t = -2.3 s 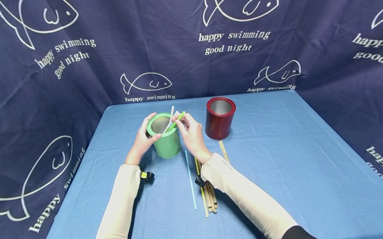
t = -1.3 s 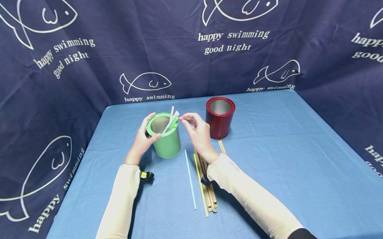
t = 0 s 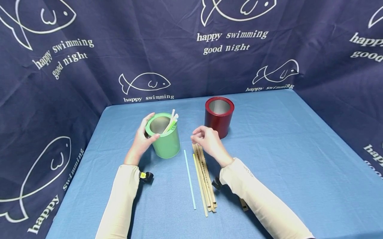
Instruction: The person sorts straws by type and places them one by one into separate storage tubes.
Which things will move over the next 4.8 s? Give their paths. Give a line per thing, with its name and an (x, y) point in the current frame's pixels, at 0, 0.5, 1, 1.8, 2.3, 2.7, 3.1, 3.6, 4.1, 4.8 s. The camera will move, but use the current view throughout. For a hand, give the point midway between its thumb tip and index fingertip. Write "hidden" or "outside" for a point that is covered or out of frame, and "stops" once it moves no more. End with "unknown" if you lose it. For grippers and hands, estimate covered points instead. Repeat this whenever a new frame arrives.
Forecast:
yellow plastic straw: (200, 185) (200, 185) (200, 185) (200, 186) (197, 175) (194, 163) (195, 155) (194, 143) (195, 129) (199, 121)
right hand: (195, 137) (197, 154) (200, 168) (199, 174) (199, 164) (199, 154) (196, 147) (195, 137) (196, 126) (201, 119)

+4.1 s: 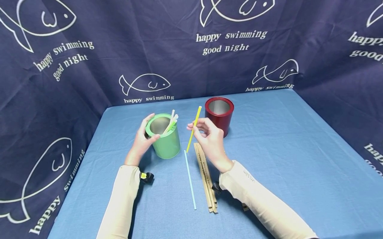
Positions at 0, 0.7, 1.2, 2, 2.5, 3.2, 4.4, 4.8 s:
yellow plastic straw: (194, 129) (198, 121) (192, 121) (179, 117) (171, 124) stops
right hand: (195, 126) (200, 119) (194, 119) (180, 114) (177, 116) (181, 118) (187, 143) (189, 161)

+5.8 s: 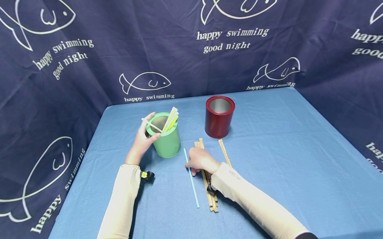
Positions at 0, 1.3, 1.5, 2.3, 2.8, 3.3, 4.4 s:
light blue plastic straw: (191, 178) (189, 169) (187, 167) (189, 130) (193, 118) (189, 115) (179, 116)
right hand: (192, 168) (187, 161) (185, 161) (190, 126) (196, 116) (192, 114) (181, 114)

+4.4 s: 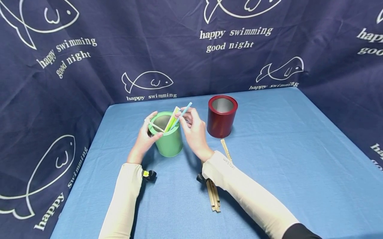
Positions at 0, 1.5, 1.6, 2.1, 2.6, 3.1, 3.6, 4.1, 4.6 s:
light blue plastic straw: (181, 116) (176, 123) stops
left hand: (162, 122) (162, 122) (162, 122) (162, 122) (162, 122) (158, 120) (145, 115) (146, 119) (181, 135)
right hand: (183, 113) (204, 111) (209, 109) (226, 101) (229, 99) (230, 101) stops

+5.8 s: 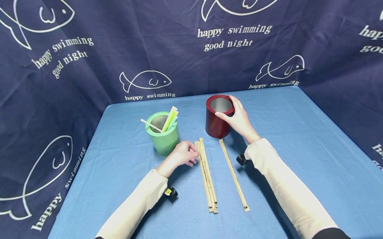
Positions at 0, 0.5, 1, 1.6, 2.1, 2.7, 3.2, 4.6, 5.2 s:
brown paper-wrapped straw: (203, 175) (203, 175) (205, 174) (204, 175) (204, 175) (202, 174) (191, 169) (195, 107) (196, 91)
left hand: (201, 155) (203, 158) (206, 160) (206, 159) (204, 160) (204, 158) (201, 151) (197, 100) (199, 89)

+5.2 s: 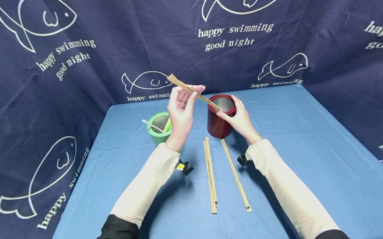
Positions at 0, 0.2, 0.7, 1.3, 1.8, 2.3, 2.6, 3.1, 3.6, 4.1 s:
brown paper-wrapped straw: (194, 93) (199, 93) (207, 96) (212, 99) stops
left hand: (199, 90) (202, 90) (214, 94) (219, 98) (220, 101) (219, 102) (217, 100) (214, 105) (211, 116) (211, 129)

